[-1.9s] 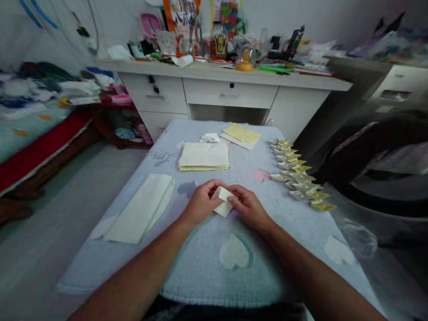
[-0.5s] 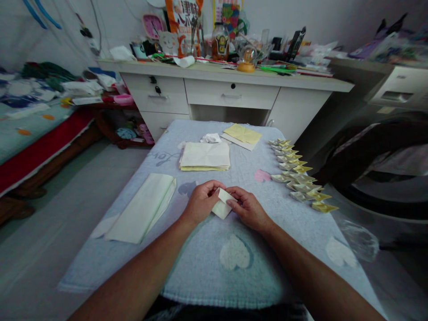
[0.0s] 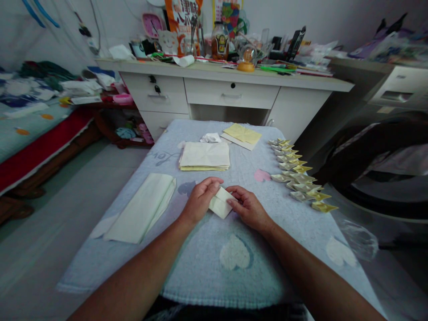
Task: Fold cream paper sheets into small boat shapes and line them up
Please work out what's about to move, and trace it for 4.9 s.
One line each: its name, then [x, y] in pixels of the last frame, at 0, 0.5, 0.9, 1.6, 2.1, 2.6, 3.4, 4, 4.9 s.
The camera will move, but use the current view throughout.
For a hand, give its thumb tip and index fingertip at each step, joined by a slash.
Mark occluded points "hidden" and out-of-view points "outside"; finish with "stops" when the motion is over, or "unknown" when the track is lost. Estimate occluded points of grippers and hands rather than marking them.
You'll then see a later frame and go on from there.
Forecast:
left hand: [221, 185]/[224, 184] [224, 189]/[223, 187] [227, 193]/[224, 195] [225, 189]/[224, 196] [227, 191]/[224, 199] [225, 188]/[222, 197] [224, 200]/[226, 200] [227, 210]/[226, 199] [226, 210]/[231, 195]
right hand: [228, 201]/[222, 194] [229, 197]/[229, 202] [233, 193]/[234, 200] [235, 192]/[239, 202] [232, 195]/[235, 203] [232, 196]/[236, 206] [234, 196]/[237, 190] [233, 197]/[238, 192] [230, 198]/[239, 191]

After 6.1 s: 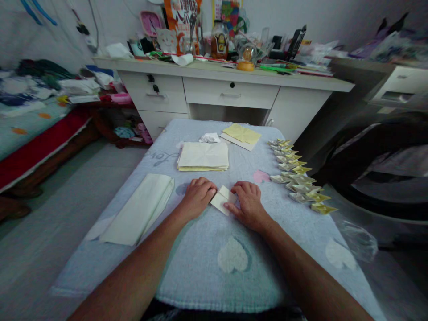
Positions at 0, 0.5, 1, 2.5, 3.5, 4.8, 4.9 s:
left hand: [214, 190]/[215, 193] [223, 198]/[222, 194] [218, 196]/[221, 197] [221, 206]/[219, 206] [218, 200]/[214, 204] [213, 198]/[209, 202] [212, 194]/[209, 198]
right hand: [225, 204]/[231, 193] [229, 201]/[230, 191] [238, 195]/[235, 195] [230, 204]/[229, 205] [230, 198]/[235, 200] stops

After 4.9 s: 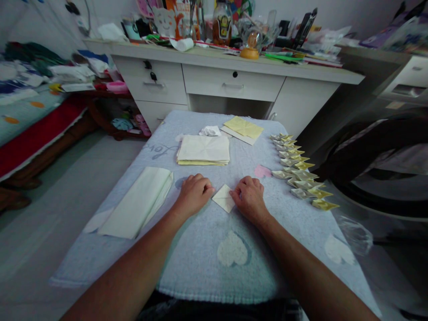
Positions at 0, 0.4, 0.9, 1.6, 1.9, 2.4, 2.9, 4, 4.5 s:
small folded cream paper: [225, 199] [227, 201] [228, 200] [228, 200] [228, 201] [226, 200] [226, 198] [226, 196] [233, 181]
left hand: [212, 188]/[210, 193] [226, 196]/[230, 194] [223, 197]/[229, 193] [226, 194]/[229, 194] [228, 195]/[229, 193] [224, 196]/[228, 192] [214, 197]/[218, 189] [223, 189]/[222, 189] [226, 186]/[220, 185]

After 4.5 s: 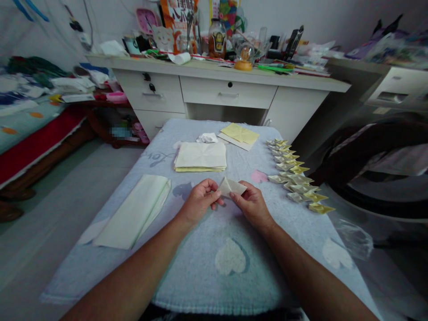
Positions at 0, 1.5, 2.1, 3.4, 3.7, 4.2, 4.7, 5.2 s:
small folded cream paper: [229, 187] [223, 194] [223, 194] [224, 193] [226, 194] [223, 194] stops
left hand: [222, 192]/[217, 191] [216, 197]/[215, 201] [214, 196]/[212, 200] [218, 196]/[223, 191] [218, 196]/[223, 191] [217, 196]/[223, 191] [209, 192]/[215, 185] [213, 196]/[216, 187]
right hand: [231, 194]/[233, 195] [231, 196]/[231, 197] [231, 194]/[233, 196] [231, 193]/[234, 196] [235, 191]/[238, 195] [229, 202]/[219, 201] [227, 206]/[217, 200] [225, 204]/[215, 198]

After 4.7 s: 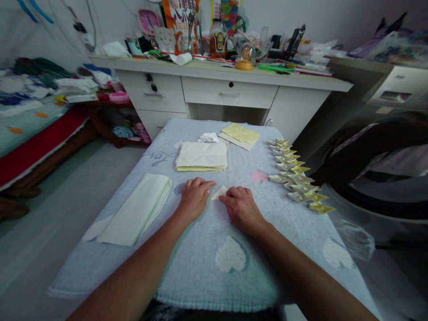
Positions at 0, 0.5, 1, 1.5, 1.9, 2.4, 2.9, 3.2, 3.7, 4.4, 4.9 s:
left hand: [209, 191]/[216, 184] [214, 195]/[217, 186] [218, 197]/[225, 192] [217, 197]/[225, 192] [217, 199]/[225, 192] [220, 201]/[226, 191] [222, 194]/[226, 195] [224, 198]/[225, 196] [225, 198]/[223, 199] [226, 195]/[223, 191] [225, 192]/[224, 194]
right hand: [227, 205]/[218, 199] [225, 203]/[216, 198] [229, 205]/[221, 201] [239, 203]/[234, 202] [246, 203]/[238, 202] [234, 200]/[233, 195] [232, 197]/[233, 189] [232, 197]/[232, 201] [229, 199]/[229, 202] stops

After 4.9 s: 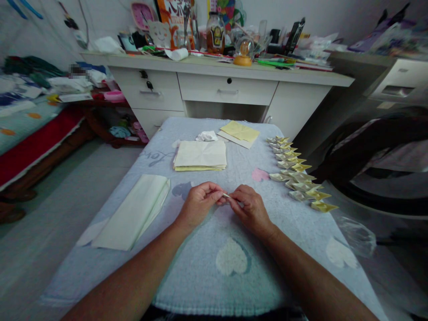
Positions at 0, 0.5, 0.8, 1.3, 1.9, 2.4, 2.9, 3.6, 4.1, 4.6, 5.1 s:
small folded cream paper: [226, 196] [226, 196] [225, 195] [226, 201] [229, 209] [226, 214] [225, 216] [229, 217] [231, 215] [231, 213] [231, 210]
left hand: [224, 192]/[224, 194] [223, 192]/[223, 193] [223, 193]/[223, 192] [222, 194]/[224, 194] [224, 194]/[228, 198] [225, 198]/[226, 201] [226, 200]/[227, 204] [230, 206]/[227, 198] [232, 206]/[229, 201] [231, 204]/[226, 210] [230, 202]/[225, 208]
right hand: [229, 198]/[227, 203] [228, 198]/[226, 204] [229, 199]/[227, 204] [229, 200]/[229, 208] [229, 195]/[229, 205] [227, 198]/[229, 205] [226, 200]/[230, 207] [231, 198]/[231, 201] [234, 195]/[236, 202] [232, 197]/[236, 202] [229, 202]/[232, 199]

